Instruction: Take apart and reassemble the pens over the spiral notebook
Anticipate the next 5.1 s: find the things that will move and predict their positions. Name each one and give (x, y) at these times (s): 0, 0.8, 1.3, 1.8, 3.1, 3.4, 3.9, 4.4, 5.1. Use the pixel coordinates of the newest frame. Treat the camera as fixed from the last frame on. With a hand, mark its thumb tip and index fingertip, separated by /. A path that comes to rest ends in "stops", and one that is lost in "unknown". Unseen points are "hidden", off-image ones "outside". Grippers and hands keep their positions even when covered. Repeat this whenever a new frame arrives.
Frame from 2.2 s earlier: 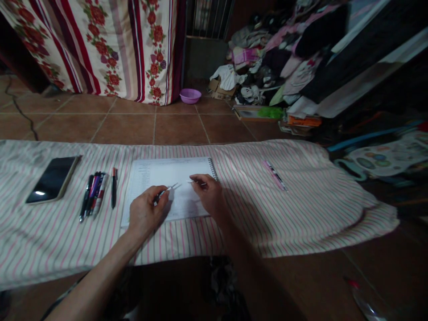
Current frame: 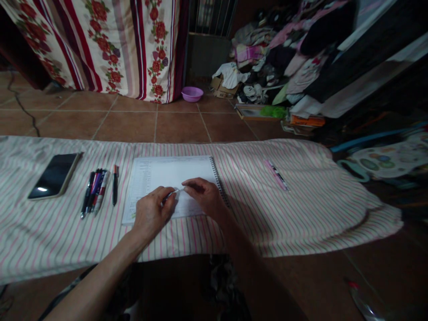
small pen tip piece: (183, 188) (183, 190) (182, 190) (184, 185) (185, 183) (187, 182) (197, 186) (181, 186) (184, 186)
right hand: (186, 188)/(182, 185) (184, 189)/(186, 194) (184, 187)/(182, 189) (185, 188)/(183, 181) (185, 185)/(182, 182) (189, 182)/(185, 179) (198, 175)/(194, 181) (182, 187)/(181, 186) (186, 183)/(185, 185)

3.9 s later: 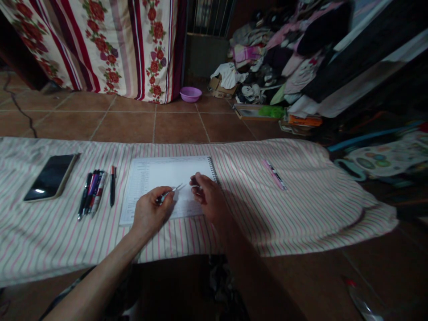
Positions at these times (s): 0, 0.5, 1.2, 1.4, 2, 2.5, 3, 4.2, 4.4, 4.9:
small pen tip piece: (195, 186) (179, 187) (181, 186) (183, 186) (184, 186) (182, 188) (180, 190) (186, 191) stops
right hand: (195, 176)/(192, 181) (180, 188)/(179, 186) (183, 184)/(183, 185) (188, 181)/(189, 184) (185, 186)/(186, 188) (183, 193)/(182, 193) (182, 196)/(178, 195) (189, 192)/(183, 191) stops

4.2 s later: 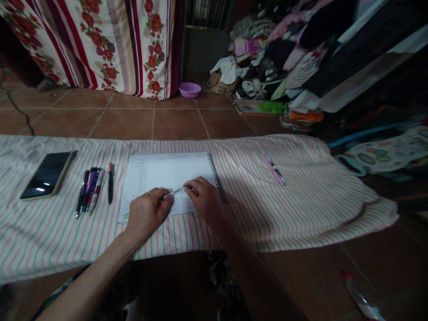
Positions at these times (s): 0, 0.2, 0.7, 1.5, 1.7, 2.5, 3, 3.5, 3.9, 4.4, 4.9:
small pen tip piece: (185, 187) (184, 187) (183, 188) (181, 190) (181, 190) (186, 185) (181, 185) (179, 186) (178, 186) (198, 180) (200, 189)
right hand: (187, 189)/(182, 188) (187, 189)/(182, 188) (186, 190)/(181, 189) (183, 192)/(179, 191) (183, 191)/(178, 191) (185, 189)/(183, 180) (181, 187)/(179, 183) (179, 186)/(178, 185) (177, 187)/(178, 187) (203, 176)/(202, 175) (194, 187)/(198, 178)

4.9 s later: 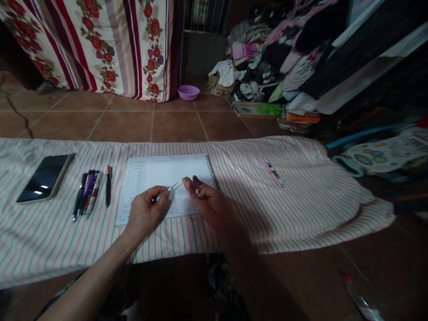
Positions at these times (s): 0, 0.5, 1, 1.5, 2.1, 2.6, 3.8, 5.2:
small pen tip piece: (197, 191) (189, 181) (195, 179) (189, 180) (185, 184) (182, 186) (179, 188) (178, 189)
right hand: (192, 189)/(195, 180) (190, 181)/(191, 179) (195, 178)/(197, 176) (190, 181)/(191, 177) (186, 184)/(187, 180) (184, 186)/(183, 183) (179, 191)/(178, 187) (179, 193)/(175, 184)

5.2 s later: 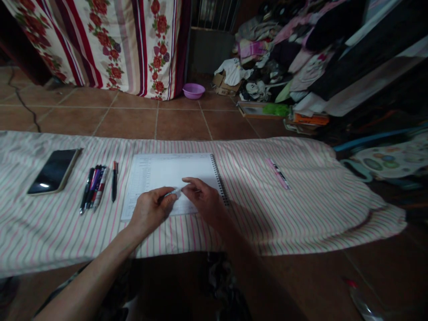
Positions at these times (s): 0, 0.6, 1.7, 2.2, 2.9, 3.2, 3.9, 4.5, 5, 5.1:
right hand: (185, 191)/(181, 182) (181, 194)/(179, 195) (180, 194)/(178, 195) (181, 192)/(176, 190) (181, 193)/(176, 188) (179, 193)/(178, 195) (181, 193)/(177, 191) (183, 191)/(178, 187) (180, 189)/(180, 196) (180, 190)/(178, 191)

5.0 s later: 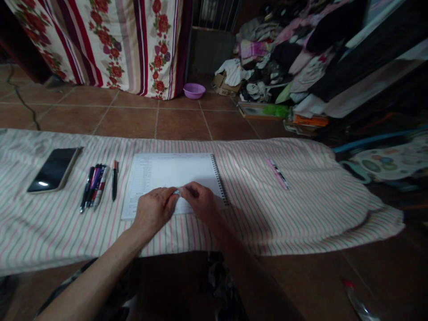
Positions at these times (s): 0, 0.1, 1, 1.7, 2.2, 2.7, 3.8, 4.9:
light blue and green pen: (167, 195) (167, 195) (167, 194) (161, 192) (128, 294) hidden hidden hidden
left hand: (176, 195)/(176, 191) (175, 195)/(177, 191) (178, 195)/(177, 182) (176, 190)/(177, 188) (168, 298)/(163, 285) unknown
right hand: (181, 189)/(180, 195) (181, 189)/(178, 191) (180, 191)/(180, 189) (186, 188)/(186, 187) (191, 297)/(187, 270) unknown

